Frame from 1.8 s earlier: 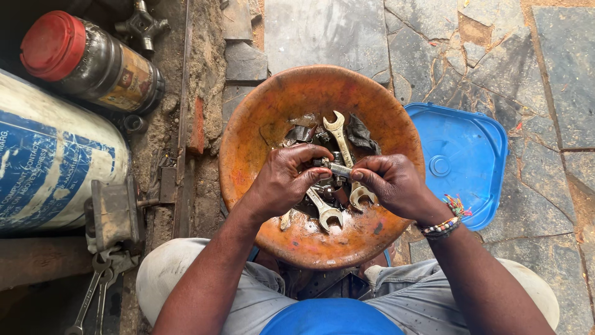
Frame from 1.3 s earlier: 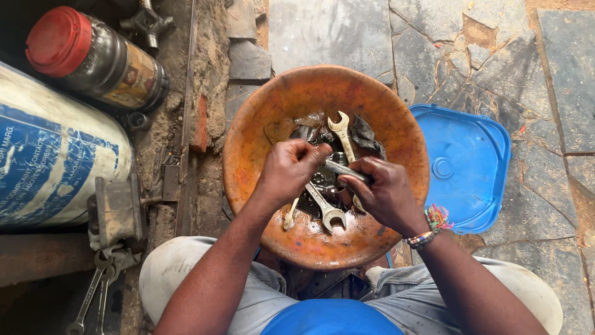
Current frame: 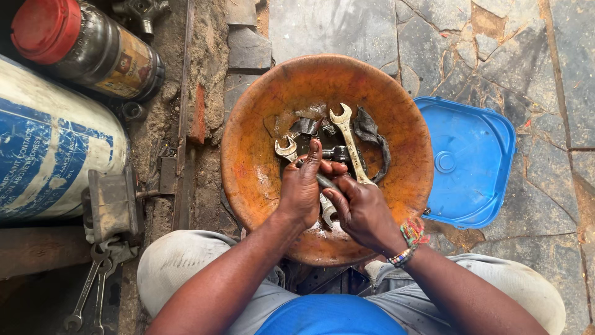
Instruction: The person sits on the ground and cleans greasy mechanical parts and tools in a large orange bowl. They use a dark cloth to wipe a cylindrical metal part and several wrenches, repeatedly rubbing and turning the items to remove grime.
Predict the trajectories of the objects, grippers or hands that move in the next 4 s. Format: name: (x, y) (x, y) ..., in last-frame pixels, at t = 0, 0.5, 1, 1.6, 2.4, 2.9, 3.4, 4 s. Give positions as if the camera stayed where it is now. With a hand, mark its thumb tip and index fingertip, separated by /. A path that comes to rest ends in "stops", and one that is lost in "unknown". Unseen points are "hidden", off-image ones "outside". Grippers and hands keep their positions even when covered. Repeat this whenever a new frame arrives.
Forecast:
dark cylindrical metal part: (323, 181) (333, 175) (321, 183) (320, 184) (344, 177) (344, 178) (343, 174) (337, 171)
left hand: (319, 143)/(326, 163) (329, 146)/(334, 153) (318, 146)/(333, 167) (316, 152)/(327, 168) (319, 154)/(343, 148) (322, 158)/(344, 151) (326, 156)/(342, 156) (330, 153)/(340, 150)
right hand: (325, 192)/(333, 193) (335, 186)/(337, 181) (324, 190)/(324, 199) (327, 199)/(320, 212) (355, 182)/(343, 200) (360, 183)/(347, 203) (354, 179)/(343, 199) (336, 184)/(337, 188)

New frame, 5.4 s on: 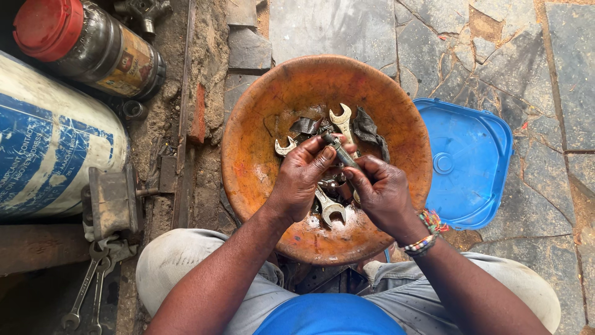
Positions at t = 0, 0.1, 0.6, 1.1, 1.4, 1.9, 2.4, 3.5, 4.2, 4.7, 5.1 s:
dark cylindrical metal part: (345, 157) (344, 164) (346, 160) (341, 167) (338, 167) (343, 152) (338, 164) (337, 165) (349, 159) (346, 158) (339, 152)
left hand: (329, 153)/(340, 142) (333, 150)/(333, 144) (334, 147)/(330, 138) (333, 148)/(327, 144) (331, 143)/(322, 147) (327, 148)/(332, 138) (327, 147)/(318, 156) (336, 152)/(336, 144) (350, 158)/(352, 144) (346, 154)/(349, 141) (342, 149)/(344, 136)
right hand: (346, 170)/(343, 170) (342, 176)/(345, 172) (344, 171)/(345, 169) (339, 175)/(344, 172) (338, 176)/(344, 171) (350, 168)/(348, 167) (338, 174)/(344, 169) (335, 179)/(340, 181) (341, 178)/(337, 172) (339, 180)/(338, 168) (337, 182)/(336, 183)

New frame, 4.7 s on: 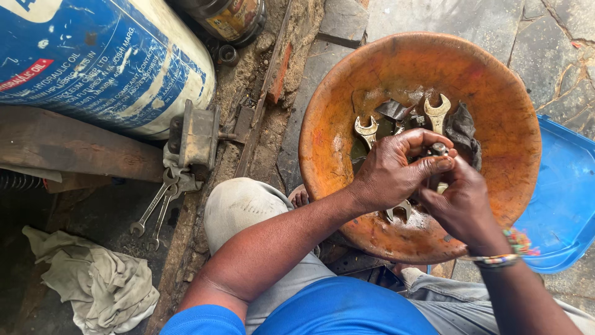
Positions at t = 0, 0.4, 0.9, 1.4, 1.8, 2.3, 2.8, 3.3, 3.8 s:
dark cylindrical metal part: (436, 166) (429, 158) (427, 167) (422, 165) (420, 158) (432, 159) (428, 159) stops
left hand: (444, 161)/(449, 148) (440, 155)/(443, 142) (433, 146)/(435, 140) (436, 149)/(434, 140) (426, 140)/(426, 132) (416, 131)/(432, 128) (412, 138)/(422, 129) (412, 146)/(417, 134) (410, 140)/(423, 131)
right hand: (416, 186)/(419, 174) (414, 188)/(412, 189) (414, 189)/(416, 186) (410, 185)/(416, 179) (419, 180)/(410, 176) (427, 179)/(430, 174) (429, 175)/(434, 173) (424, 176)/(433, 179) (430, 177)/(429, 176)

